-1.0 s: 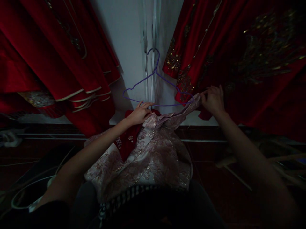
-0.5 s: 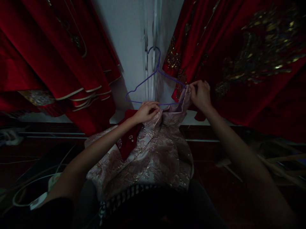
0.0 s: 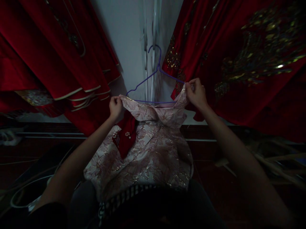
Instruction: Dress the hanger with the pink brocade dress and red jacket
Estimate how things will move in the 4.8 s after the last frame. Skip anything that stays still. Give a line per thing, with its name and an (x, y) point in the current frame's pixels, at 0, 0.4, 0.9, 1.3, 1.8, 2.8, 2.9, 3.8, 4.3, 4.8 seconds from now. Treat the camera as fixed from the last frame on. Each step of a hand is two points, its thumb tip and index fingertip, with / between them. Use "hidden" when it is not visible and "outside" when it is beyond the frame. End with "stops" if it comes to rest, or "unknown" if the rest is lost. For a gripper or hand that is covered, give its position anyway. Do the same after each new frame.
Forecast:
pink brocade dress: (148, 148) (147, 148) (146, 148) (147, 148) (146, 148) (144, 147) (145, 147) (146, 147) (146, 151) (144, 154)
small red jacket: (126, 135) (126, 135) (126, 135) (126, 135) (126, 135) (126, 135) (126, 135) (112, 111) (138, 104) (128, 108)
left hand: (120, 98)/(121, 99) (118, 101)/(118, 102) (122, 94)/(123, 95) (118, 101)/(119, 101) (124, 90)/(124, 91) (130, 85)/(130, 89) (122, 93)/(126, 99) (123, 83)/(123, 87) (145, 73)/(143, 77) (140, 85)/(137, 86)
right hand: (187, 83)/(187, 81) (188, 83)/(187, 80) (187, 83)/(186, 81) (187, 83)/(186, 81) (187, 83)/(186, 81) (185, 84)/(185, 86) (185, 84)/(184, 86) (184, 85)/(185, 88) (169, 86)/(173, 92) (154, 103)/(156, 107)

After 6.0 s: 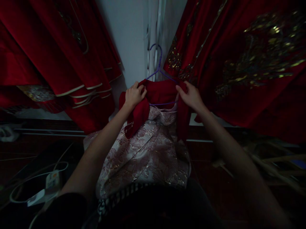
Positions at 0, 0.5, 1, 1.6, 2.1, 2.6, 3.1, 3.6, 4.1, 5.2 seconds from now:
small red jacket: (154, 97) (155, 100) (154, 102) (155, 102) (155, 102) (155, 101) (155, 105) (153, 104) stops
left hand: (146, 89)/(144, 90) (148, 98)/(147, 94) (151, 108)/(151, 103) (153, 109)/(155, 106) (157, 108)/(157, 107) (162, 107)/(162, 107) (158, 112)/(158, 109) (142, 117)/(139, 113) (144, 117)/(142, 112) (138, 120)/(139, 118)
right hand: (176, 86)/(177, 87) (161, 101)/(163, 100) (156, 111)/(157, 104) (158, 107)/(160, 106) (159, 106)/(160, 105) (163, 105)/(162, 99) (178, 117)/(179, 112) (159, 125)/(155, 119) (146, 116)/(143, 110) (154, 118)/(147, 117)

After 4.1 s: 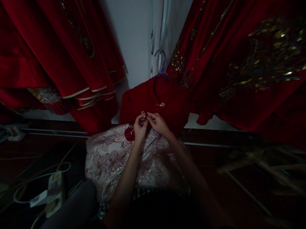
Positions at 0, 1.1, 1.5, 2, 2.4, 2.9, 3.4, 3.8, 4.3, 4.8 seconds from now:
left hand: (147, 120)/(145, 115) (141, 123)/(142, 121) (145, 135)/(144, 130) (151, 135)/(153, 134) (148, 131)/(145, 126) (151, 131)/(149, 130) stops
right hand: (149, 119)/(146, 113) (157, 121)/(150, 120) (162, 129)/(160, 126) (163, 128)/(163, 126) (165, 128)/(165, 124) (151, 128)/(153, 125) (154, 131)/(153, 128) stops

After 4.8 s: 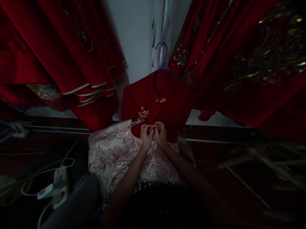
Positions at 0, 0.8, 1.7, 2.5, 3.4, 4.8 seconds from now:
pink brocade dress: (139, 155) (139, 155) (139, 155) (139, 155) (139, 155) (153, 149)
small red jacket: (156, 104) (157, 104) (156, 104) (157, 104) (160, 105) (131, 131)
left hand: (152, 128)/(152, 127) (154, 128)/(152, 126) (145, 120)/(148, 121) (144, 111)/(145, 111) (163, 98)/(163, 98) (138, 129)/(134, 130)
right hand: (156, 126)/(156, 123) (159, 126)/(159, 125) (158, 126)/(158, 124) (158, 126)/(157, 125) (166, 117)/(164, 113) (187, 83)/(190, 89)

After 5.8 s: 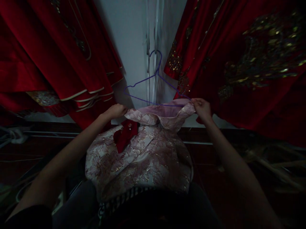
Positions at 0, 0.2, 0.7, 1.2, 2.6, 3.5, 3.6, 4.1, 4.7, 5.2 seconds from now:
pink brocade dress: (147, 153) (147, 154) (145, 156) (145, 155) (143, 149) (143, 147) (143, 147) (144, 148) (142, 148) (141, 156)
small red jacket: (126, 135) (126, 135) (126, 135) (126, 135) (126, 135) (124, 127) (123, 126) (120, 119) (134, 94) (133, 109)
left hand: (127, 111)/(125, 113) (148, 105)/(149, 105) (162, 120)/(161, 120) (163, 120)/(161, 120) (121, 95)/(123, 97) (124, 122)/(124, 122) (121, 114)/(119, 117) (126, 106)/(125, 107) (148, 87)/(146, 91) (137, 87)/(135, 85)
right hand: (193, 99)/(192, 100) (191, 104)/(192, 106) (194, 97)/(193, 97) (199, 94)/(198, 93) (182, 87)/(185, 81) (182, 88)/(183, 83) (181, 88)/(183, 83) (182, 87)/(183, 83) (180, 92)/(181, 87) (154, 103)/(156, 105)

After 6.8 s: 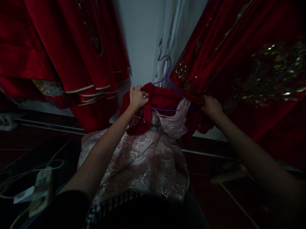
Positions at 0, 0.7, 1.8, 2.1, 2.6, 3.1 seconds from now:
small red jacket: (152, 103) (158, 104) (157, 107) stops
left hand: (148, 95)/(146, 95) (154, 99)/(151, 101) (158, 115)/(157, 113) (160, 115)/(160, 113) (161, 114)/(161, 114) (161, 116)/(160, 115)
right hand: (202, 105)/(202, 100) (188, 100)/(189, 97) (162, 112)/(162, 110) (163, 111)/(164, 109) (163, 111)/(164, 110) (162, 114)/(162, 107)

